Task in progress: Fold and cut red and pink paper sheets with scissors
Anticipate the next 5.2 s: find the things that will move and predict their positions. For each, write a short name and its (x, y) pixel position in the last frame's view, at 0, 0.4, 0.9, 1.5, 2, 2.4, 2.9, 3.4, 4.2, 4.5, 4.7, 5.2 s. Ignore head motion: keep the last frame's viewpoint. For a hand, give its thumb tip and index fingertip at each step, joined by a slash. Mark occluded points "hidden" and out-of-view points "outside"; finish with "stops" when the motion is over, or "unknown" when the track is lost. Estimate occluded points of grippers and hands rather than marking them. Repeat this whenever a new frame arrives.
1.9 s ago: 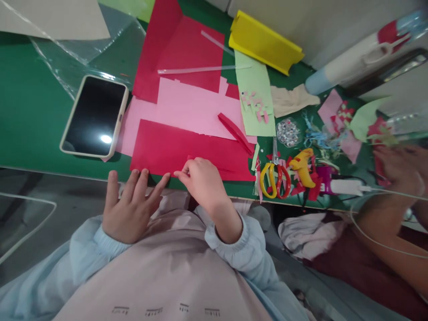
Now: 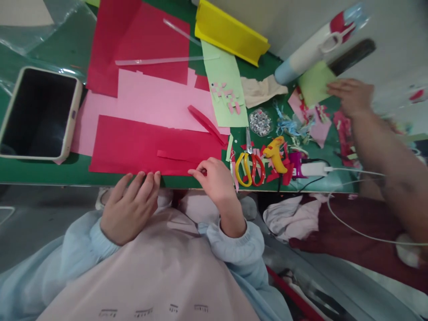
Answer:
left hand: (157, 194)/(166, 173) (158, 195)/(172, 175) (162, 190)/(184, 175) (168, 191)/(183, 172) (166, 192)/(181, 174) (192, 198)/(204, 182) (189, 197)/(196, 188) (170, 195)/(178, 187) (123, 195)/(131, 174) (107, 195)/(112, 175) (109, 198)/(117, 181) (115, 210)/(125, 203)
right hand: (189, 169)/(197, 176) (189, 170)/(197, 176) (207, 164)/(202, 166) (181, 198)/(187, 175) (197, 191)/(211, 175) (202, 192)/(205, 174) stops

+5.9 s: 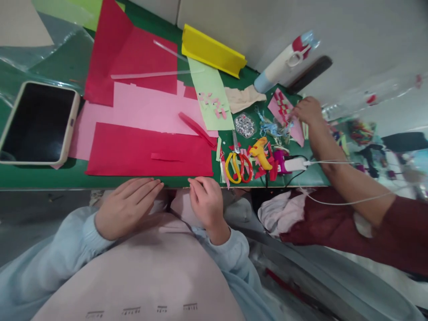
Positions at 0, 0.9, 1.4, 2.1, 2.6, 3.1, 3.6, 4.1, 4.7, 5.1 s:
left hand: (151, 198)/(165, 188) (123, 199)/(138, 180) (103, 197)/(111, 175) (100, 195)/(110, 171) (100, 191)/(117, 171) (93, 192)/(110, 174) (61, 190)/(81, 172) (88, 194)/(107, 179) (128, 186)/(144, 176) (143, 193)/(161, 181)
right hand: (194, 185)/(188, 181) (134, 174)/(141, 172) (112, 168)/(122, 170) (113, 169)/(127, 170) (124, 171)/(142, 172) (125, 171)/(142, 173) (126, 171)/(142, 172) (164, 181)/(161, 179) (151, 192)/(148, 173) (162, 192)/(162, 174)

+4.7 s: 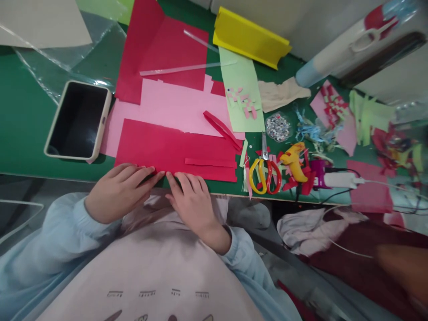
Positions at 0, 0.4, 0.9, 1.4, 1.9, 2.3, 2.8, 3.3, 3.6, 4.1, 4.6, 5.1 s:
left hand: (149, 185)/(164, 176) (162, 194)/(180, 183) (151, 189)/(171, 179) (155, 167)/(148, 168) (155, 165)/(142, 167) (156, 167)/(144, 169) (156, 166)/(144, 168) (155, 168)/(144, 169) (155, 169)/(144, 169) (155, 168)/(142, 169) (156, 170)/(144, 169) (147, 168)/(141, 168)
right hand: (169, 194)/(168, 174) (180, 194)/(181, 175) (183, 192)/(181, 175) (186, 191)/(181, 175) (181, 193)/(180, 174) (167, 198)/(166, 172) (172, 197)/(171, 174) (204, 196)/(205, 177) (208, 197)/(211, 178) (229, 196)/(231, 180) (177, 192)/(172, 174) (164, 190)/(156, 174)

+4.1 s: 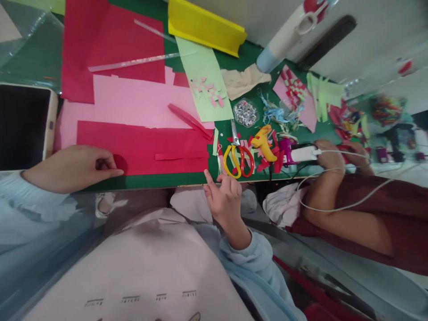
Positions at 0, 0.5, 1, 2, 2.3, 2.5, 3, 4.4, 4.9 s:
left hand: (123, 170)/(111, 173) (124, 172)/(111, 173) (113, 171)/(108, 172) (96, 166)/(92, 167) (93, 165)/(92, 167) (91, 164)/(94, 166) (67, 164)/(79, 167) (75, 162)/(73, 170) (83, 163)/(85, 168)
right hand: (205, 186)/(206, 170) (150, 190)/(142, 173) (136, 191)/(125, 176) (102, 192)/(94, 178) (95, 194)/(91, 180) (94, 198)/(87, 178) (97, 196)/(88, 176) (93, 192)/(78, 177) (164, 202)/(173, 207)

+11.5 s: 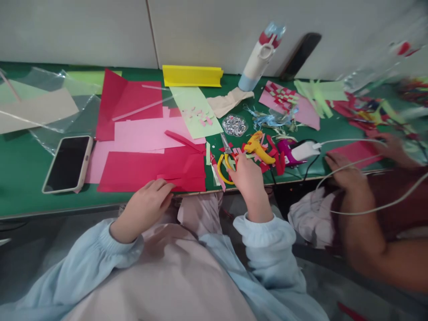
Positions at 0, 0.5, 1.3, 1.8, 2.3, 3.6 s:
long red paper sheet: (154, 170) (153, 169) (141, 170) (140, 168) (143, 170) (163, 167)
scissors with red and yellow handles: (229, 158) (233, 153) (226, 235) (216, 244) (208, 245) (206, 243)
left hand: (169, 194)/(174, 188) (167, 191)/(168, 192) (155, 199)/(158, 191) (173, 207)/(174, 205) (171, 217)/(178, 214) (173, 208)/(165, 225)
right hand: (230, 170)/(237, 161) (238, 168)/(246, 151) (223, 250)/(217, 226) (218, 249)/(204, 241) (210, 250)/(200, 253) (207, 249)/(199, 248)

